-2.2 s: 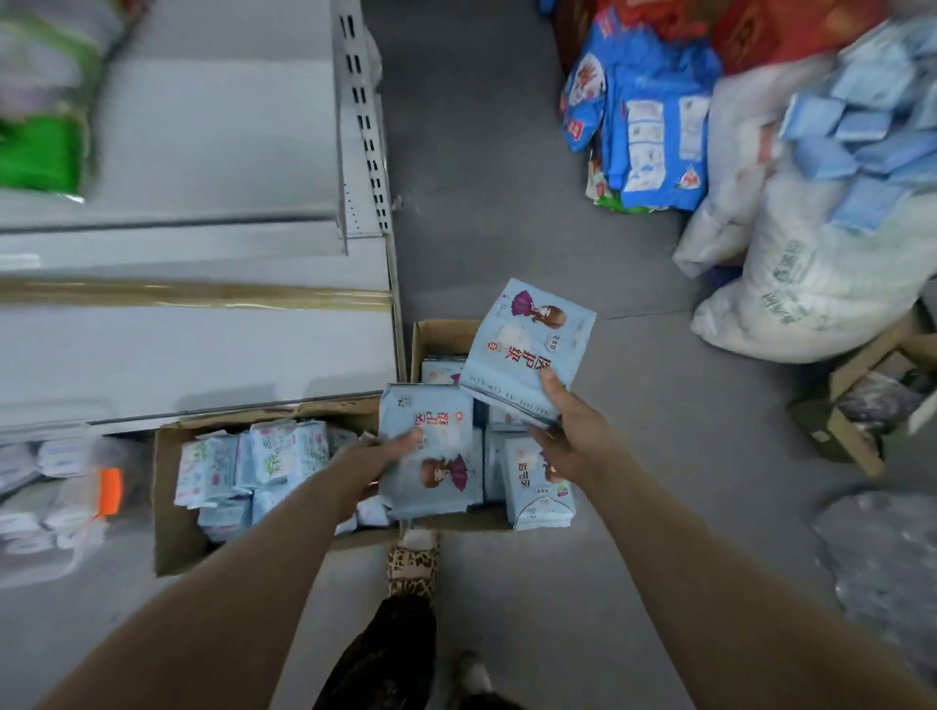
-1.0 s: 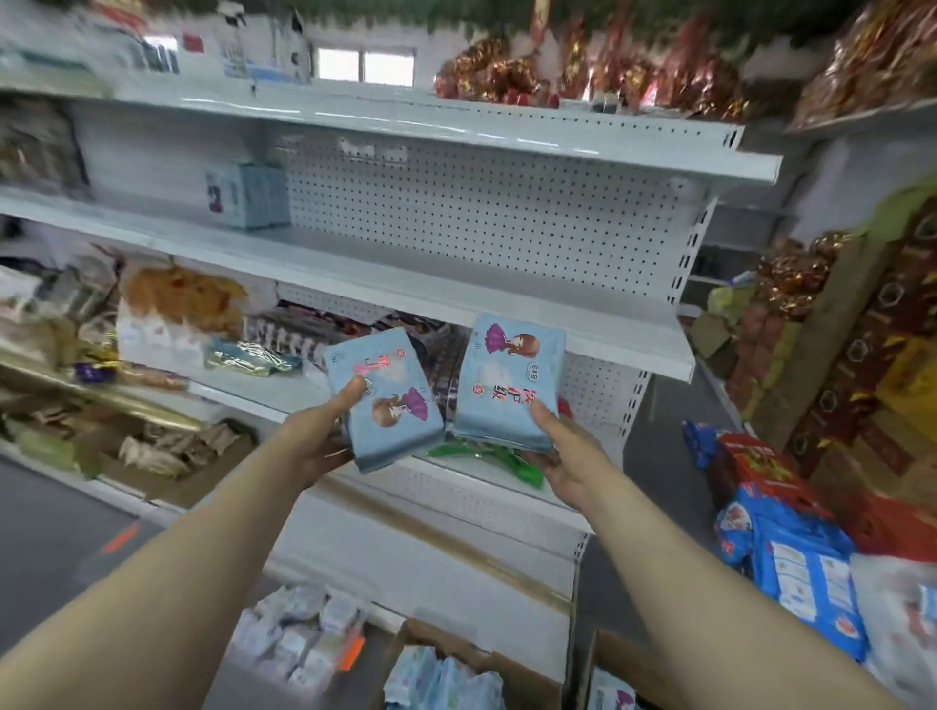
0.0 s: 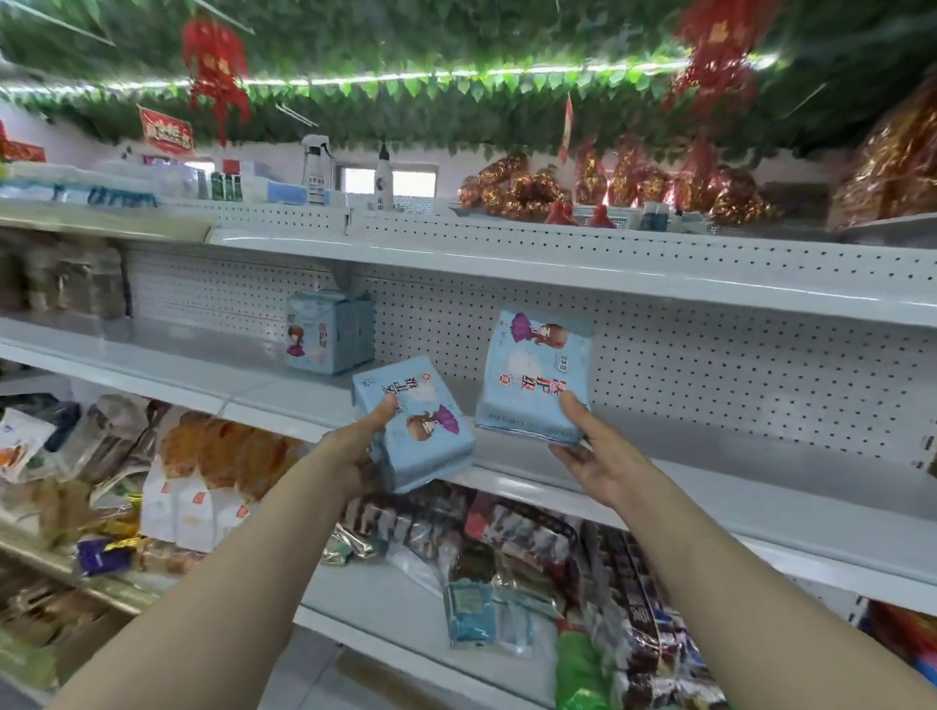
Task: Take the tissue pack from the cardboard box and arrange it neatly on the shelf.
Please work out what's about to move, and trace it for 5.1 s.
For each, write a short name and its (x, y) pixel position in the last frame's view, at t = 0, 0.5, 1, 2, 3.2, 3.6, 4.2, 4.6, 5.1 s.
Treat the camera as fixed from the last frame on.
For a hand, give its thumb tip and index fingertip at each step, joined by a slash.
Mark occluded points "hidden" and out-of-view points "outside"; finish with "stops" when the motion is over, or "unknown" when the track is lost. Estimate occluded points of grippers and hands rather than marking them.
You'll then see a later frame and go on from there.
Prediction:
wide light blue tissue pack with cartoon girl: (536, 375) (474, 351) (420, 360) (258, 333) (272, 340) (268, 343) (284, 341) stops
light blue tissue pack with cartoon girl: (414, 422) (400, 395) stops
left hand: (408, 400)/(407, 428) (392, 368)/(385, 398) (371, 347)/(376, 381) (248, 325)/(265, 315) (256, 327)/(271, 329) (259, 344)/(268, 331) (273, 343)/(279, 326) (277, 344)/(280, 327) (271, 333)/(263, 329)
right hand: (559, 397)/(554, 404) (491, 370)/(491, 376) (434, 382)/(441, 391) (269, 303)/(285, 330) (286, 345)/(328, 340) (278, 362)/(296, 344) (295, 359)/(315, 341) (300, 360)/(316, 341) (300, 342)/(330, 346)

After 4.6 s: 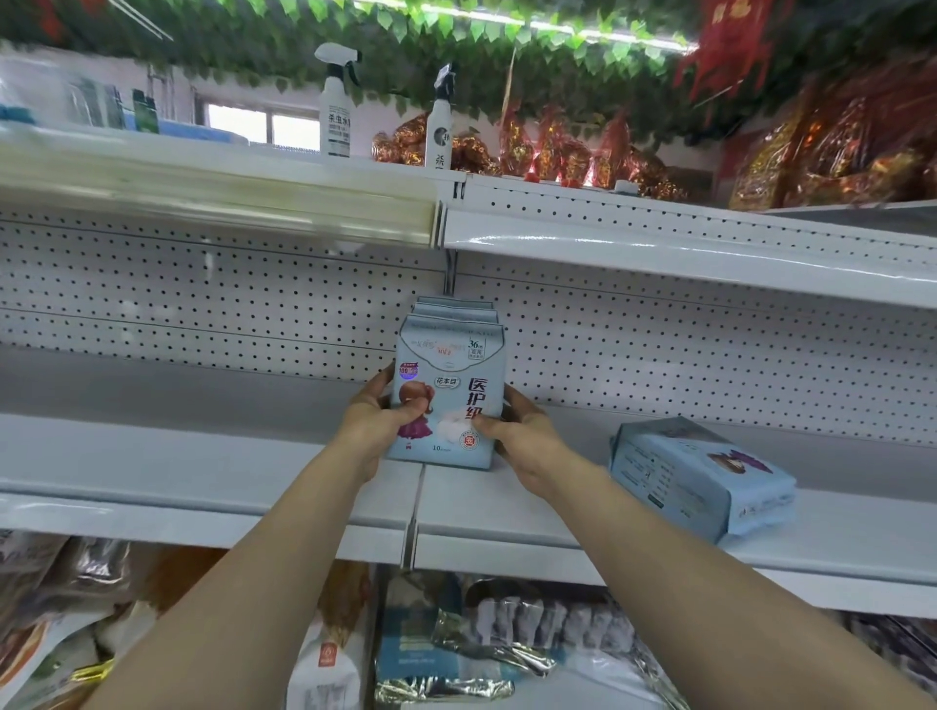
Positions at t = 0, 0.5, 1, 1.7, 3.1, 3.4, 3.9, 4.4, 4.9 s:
light blue tissue pack with cartoon girl: (703, 479) (703, 479) (703, 479) (749, 480) (695, 447) (702, 430) (731, 463) (709, 395) (658, 377)
left hand: (429, 402)/(412, 370) (429, 388)/(382, 375) (629, 390)/(576, 398) (737, 422)/(694, 424) (679, 419)/(661, 434) (693, 418)/(665, 398) (717, 408)/(684, 366) (685, 375)/(645, 378) (628, 391)/(616, 363)
right hand: (472, 426)/(479, 388) (489, 400)/(509, 396) (672, 362)/(668, 384) (769, 422)/(750, 442) (695, 431)/(691, 439) (706, 427)/(713, 405) (722, 436)/(716, 423) (708, 399)/(673, 413) (650, 400)/(638, 391)

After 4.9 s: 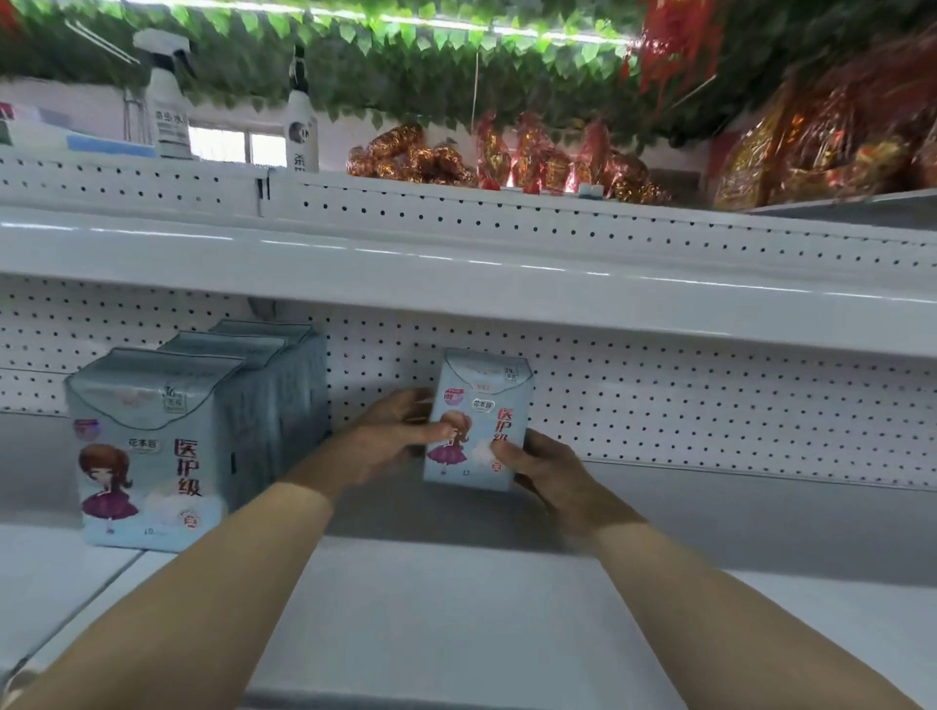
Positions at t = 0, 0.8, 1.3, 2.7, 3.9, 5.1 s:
left hand: (457, 437)/(455, 397) (455, 429)/(455, 410) (473, 423)/(442, 398) unknown
right hand: (493, 446)/(488, 432) (493, 436)/(499, 421) (521, 439)/(550, 421) unknown

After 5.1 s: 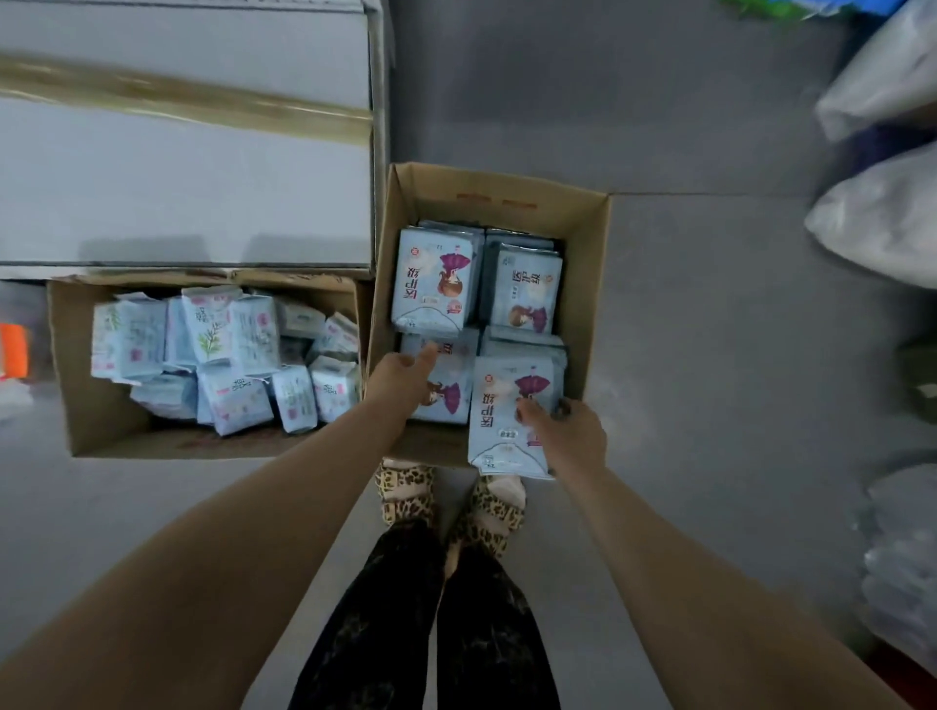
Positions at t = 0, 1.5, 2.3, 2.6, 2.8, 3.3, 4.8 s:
light blue tissue pack with cartoon girl: (433, 281) (432, 286) (27, 300) hidden hidden hidden hidden
light blue tissue pack with cartoon girl: (512, 414) (528, 343) (658, 401) hidden hidden hidden hidden
left hand: (433, 340)/(424, 369) (444, 290)/(430, 309) outside/(96, 309) unknown
right hand: (518, 400)/(539, 415) (519, 361)/(522, 365) (734, 636)/(646, 484) unknown

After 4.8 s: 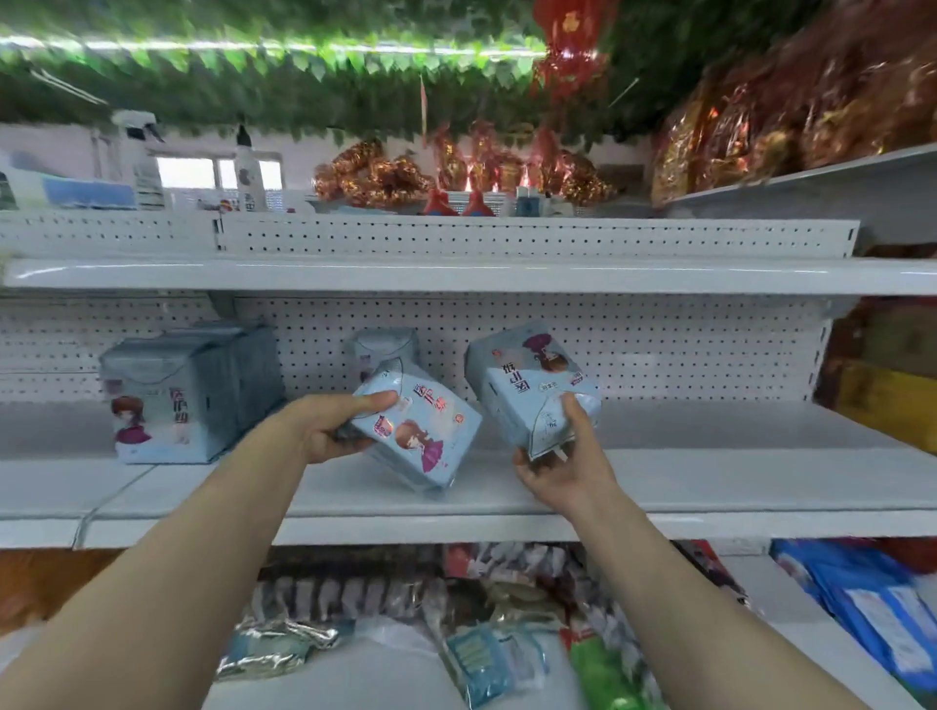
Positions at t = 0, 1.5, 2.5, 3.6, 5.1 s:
light blue tissue pack with cartoon girl: (417, 425) (374, 380) (362, 384) (348, 384) (431, 461)
light blue tissue pack with cartoon girl: (531, 388) (451, 373) (435, 371) (420, 369) (511, 440)
left hand: (397, 405)/(388, 409) (383, 371)/(380, 355) (374, 376)/(367, 348) (374, 366)/(354, 336) outside
right hand: (555, 393)/(536, 414) (456, 355)/(457, 335) (439, 356)/(445, 331) (441, 358)/(460, 315) outside

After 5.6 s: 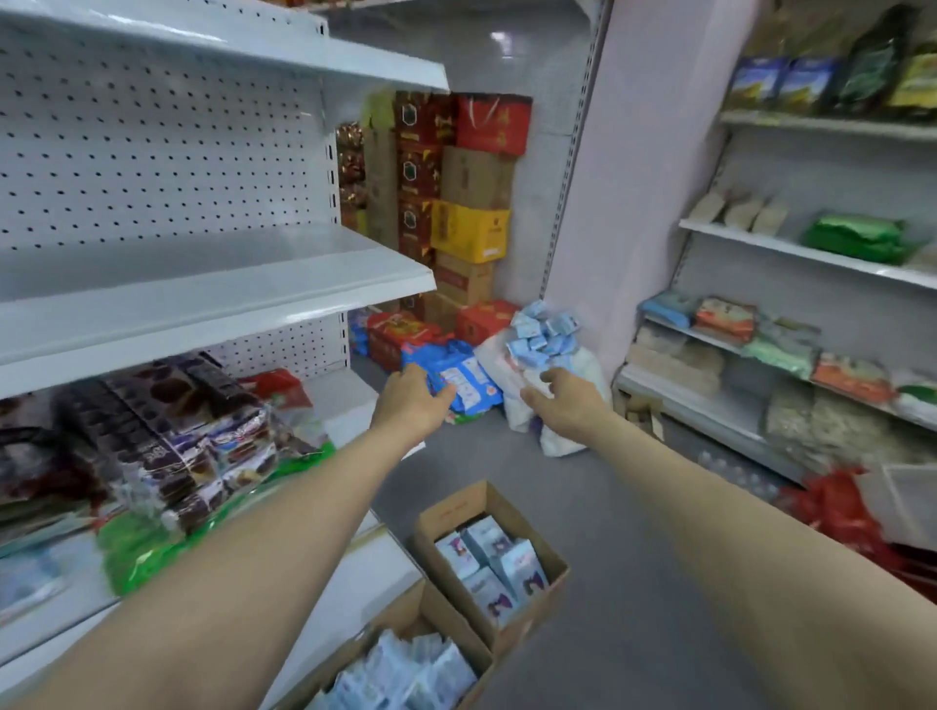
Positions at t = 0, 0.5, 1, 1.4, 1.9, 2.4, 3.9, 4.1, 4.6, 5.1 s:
wide light blue tissue pack with cartoon girl: (523, 569) (523, 569) (523, 569) (523, 569) (523, 569) (513, 575) (495, 520) (496, 521) (498, 522) (507, 505)
light blue tissue pack with cartoon girl: (490, 596) (490, 596) (490, 596) (490, 596) (490, 596) (484, 592) (502, 586) (503, 586) (506, 583) (506, 560)
left hand: (453, 383)/(423, 382) (482, 400)/(459, 405) (505, 479)/(498, 498) (497, 555)/(496, 576) (481, 577)/(474, 600) (479, 570)/(470, 605) (487, 579)/(486, 585) (487, 577)/(487, 585) (495, 576)/(491, 581) (498, 538)/(492, 566)
right hand: (523, 389)/(545, 375) (534, 407)/(544, 407) (543, 467)/(550, 476) (520, 527)/(526, 532) (506, 552)/(525, 539) (509, 561)/(514, 547) (505, 509)/(508, 512) (509, 511)/(510, 514) (511, 511)/(512, 514) (519, 490)/(522, 499)

